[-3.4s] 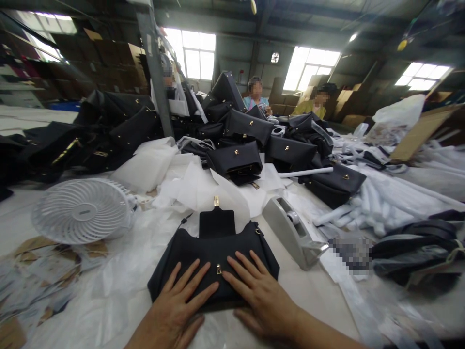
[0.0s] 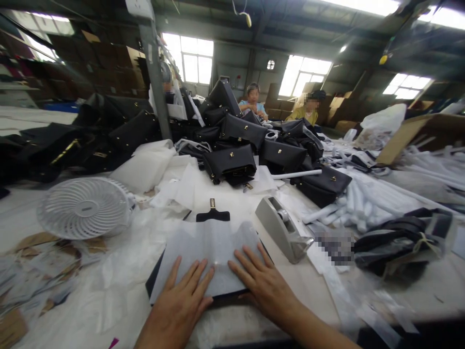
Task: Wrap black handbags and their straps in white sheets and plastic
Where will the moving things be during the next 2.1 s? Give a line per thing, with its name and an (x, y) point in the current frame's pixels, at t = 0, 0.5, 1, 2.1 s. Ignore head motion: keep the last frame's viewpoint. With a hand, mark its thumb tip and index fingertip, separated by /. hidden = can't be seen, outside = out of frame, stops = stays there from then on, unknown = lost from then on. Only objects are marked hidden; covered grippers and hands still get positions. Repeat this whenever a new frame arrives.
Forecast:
right hand: (238, 296)/(230, 264) (223, 271)/(217, 259) (225, 295)/(216, 265) (229, 304)/(216, 266)

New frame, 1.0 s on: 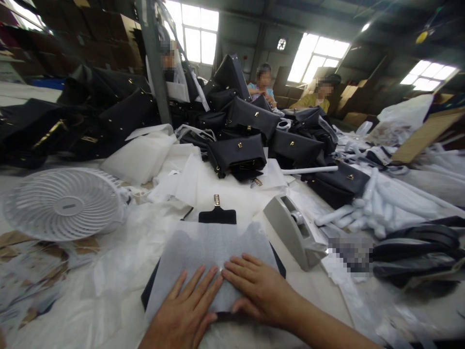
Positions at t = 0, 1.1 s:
right hand: (233, 313)/(222, 274) (238, 327)/(223, 277)

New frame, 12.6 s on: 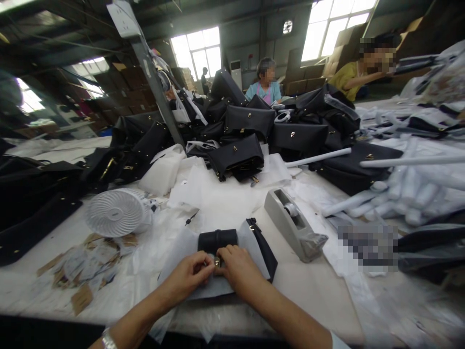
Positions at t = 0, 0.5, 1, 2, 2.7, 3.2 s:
black handbag with gold clasp: (219, 259) (218, 261) (219, 262) (213, 263) stops
thin white wrapping sheet: (216, 262) (207, 266) (207, 266) (207, 264) (207, 265) (203, 265)
left hand: (217, 265)/(213, 274) (175, 315)/(183, 309) outside (205, 281)/(218, 271) (207, 279)/(219, 273) (202, 279)/(217, 274)
right hand: (218, 265)/(217, 258) (221, 270)/(214, 260) (222, 270)/(214, 261) (220, 271)/(218, 266) stops

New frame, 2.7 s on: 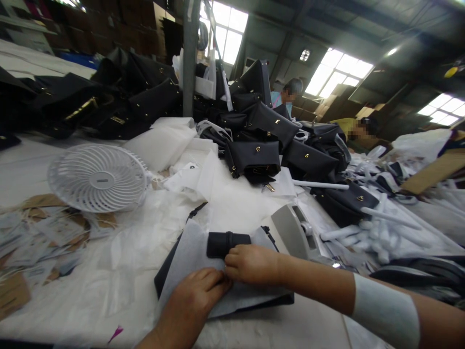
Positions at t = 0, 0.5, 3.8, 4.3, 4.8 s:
black handbag with gold clasp: (224, 271) (223, 272) hidden hidden (230, 256)
thin white wrapping sheet: (219, 272) (218, 272) hidden hidden (227, 257)
white foam strip: hidden hidden (224, 166) (230, 152) (242, 181)
right hand: (228, 277)/(233, 276) (229, 282)/(230, 277) (223, 165)/(224, 160) (234, 129)/(234, 125) (279, 179)/(281, 166)

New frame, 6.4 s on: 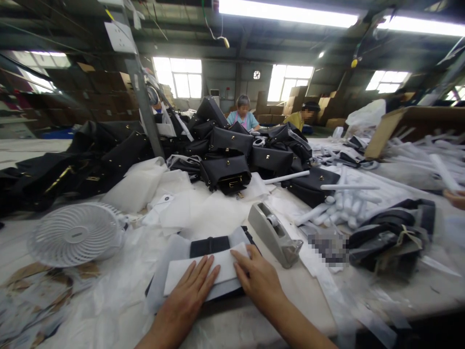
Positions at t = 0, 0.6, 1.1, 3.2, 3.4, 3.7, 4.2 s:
black handbag with gold clasp: (206, 269) (206, 269) (206, 269) hidden (209, 251) (200, 244) (194, 240)
thin white wrapping sheet: (203, 270) (203, 270) (203, 270) hidden (198, 243) hidden hidden
white foam strip: (206, 271) (206, 275) (207, 273) hidden (199, 242) hidden hidden
clear plastic bag: hidden hidden hidden (270, 330) (228, 314) (229, 309) (217, 293)
left hand: (197, 285)/(219, 268) (207, 298)/(215, 276) (207, 298)/(215, 274) unknown
right hand: (239, 264)/(233, 252) (227, 296)/(221, 273) (230, 287)/(221, 271) (264, 325)/(265, 302) (222, 332)/(226, 289) (249, 316)/(247, 292) (227, 271)/(217, 261)

